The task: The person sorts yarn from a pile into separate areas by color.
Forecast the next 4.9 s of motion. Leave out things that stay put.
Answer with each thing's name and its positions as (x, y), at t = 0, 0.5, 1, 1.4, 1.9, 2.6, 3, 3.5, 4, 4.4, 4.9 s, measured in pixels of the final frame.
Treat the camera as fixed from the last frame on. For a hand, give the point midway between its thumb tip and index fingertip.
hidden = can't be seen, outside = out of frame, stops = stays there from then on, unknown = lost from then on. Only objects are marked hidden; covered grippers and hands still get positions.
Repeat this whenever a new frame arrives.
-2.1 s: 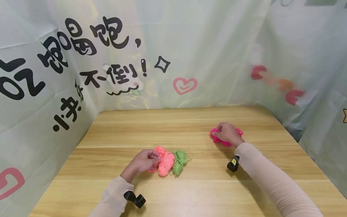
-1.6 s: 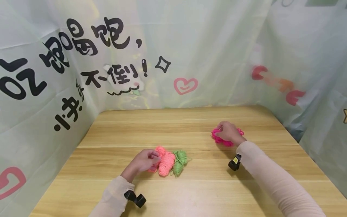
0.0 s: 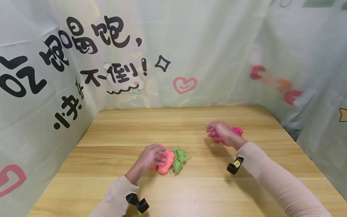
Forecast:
green yarn bundle: (182, 156) (182, 156) (182, 156) (182, 156) (182, 156) (182, 156) (182, 156) (185, 160) (186, 161) (187, 160) (188, 158)
green yarn bundle: (177, 165) (177, 165) (177, 165) (177, 165) (177, 165) (182, 168) (183, 169) (181, 172) stops
left hand: (167, 150) (175, 156) (177, 160) (181, 158) (183, 158) (184, 163) (185, 164) (183, 169) (184, 174) (184, 170) (185, 171)
right hand: (211, 127) (204, 134) (198, 141) (193, 144) (189, 146) (186, 149) (187, 153) (186, 156) (186, 158) (187, 157) (188, 154)

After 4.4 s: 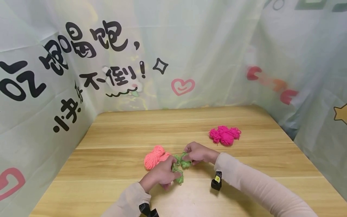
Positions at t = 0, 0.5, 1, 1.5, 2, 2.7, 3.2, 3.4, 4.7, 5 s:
green yarn bundle: (185, 160) (186, 158) (186, 156) (186, 154) (187, 151) (188, 148) (189, 146) (190, 147) (190, 145) (189, 143)
left hand: (183, 171) (184, 172) (184, 177) stops
right hand: (186, 157) (187, 155) (186, 154) (186, 151) (186, 148) (187, 145) (188, 145) (189, 145) (189, 142) (189, 140)

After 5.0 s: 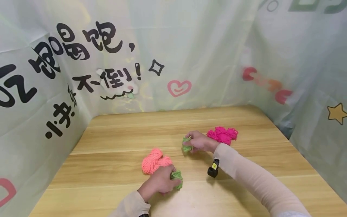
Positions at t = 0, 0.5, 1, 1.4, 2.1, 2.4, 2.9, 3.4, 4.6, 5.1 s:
green yarn bundle: (177, 180) (178, 182) (181, 182) (181, 174) (179, 160) (179, 156) (179, 148) (177, 145) (177, 141) (177, 141)
left hand: (182, 181) (184, 184) (185, 183) (185, 174) (183, 159) (183, 154) (182, 147) (182, 144) (181, 139) (182, 138)

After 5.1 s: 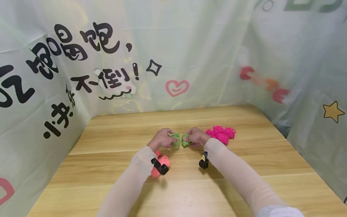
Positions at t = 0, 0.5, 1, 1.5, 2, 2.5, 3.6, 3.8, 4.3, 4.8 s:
coral yarn skein: (157, 155) (157, 155) (157, 155) (157, 155) (157, 155) (157, 155) (157, 155) (157, 155) (157, 155) (152, 161)
left hand: (179, 138) (181, 139) (182, 140) (182, 139) (179, 138) (174, 137) (154, 141) (151, 146) (152, 154) (153, 157)
right hand: (187, 139) (188, 138) (188, 138) (187, 137) (189, 135) (191, 133) (182, 150) (179, 155) (175, 160) (169, 162)

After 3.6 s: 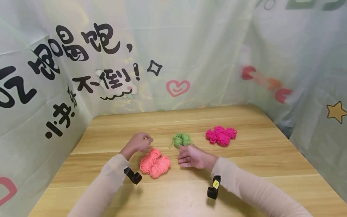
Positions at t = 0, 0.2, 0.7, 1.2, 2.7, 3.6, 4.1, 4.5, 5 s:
coral yarn skein: (150, 161) (150, 161) (150, 161) (149, 162) (150, 164) (147, 158) (144, 155) (140, 152) (136, 151)
left hand: (154, 141) (151, 146) (152, 154) (154, 157) (157, 158) (153, 152) (148, 149) (145, 148) (141, 146)
right hand: (182, 150) (180, 155) (175, 160) (170, 162) stops

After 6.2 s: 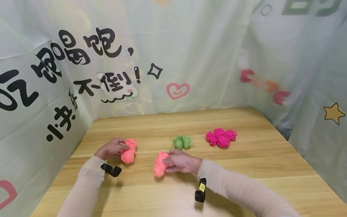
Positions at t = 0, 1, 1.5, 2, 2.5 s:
coral yarn skein: (161, 165) (153, 150) (148, 150) (143, 150) (140, 150)
right hand: (166, 160) (158, 147) (153, 147) (148, 147) (145, 147)

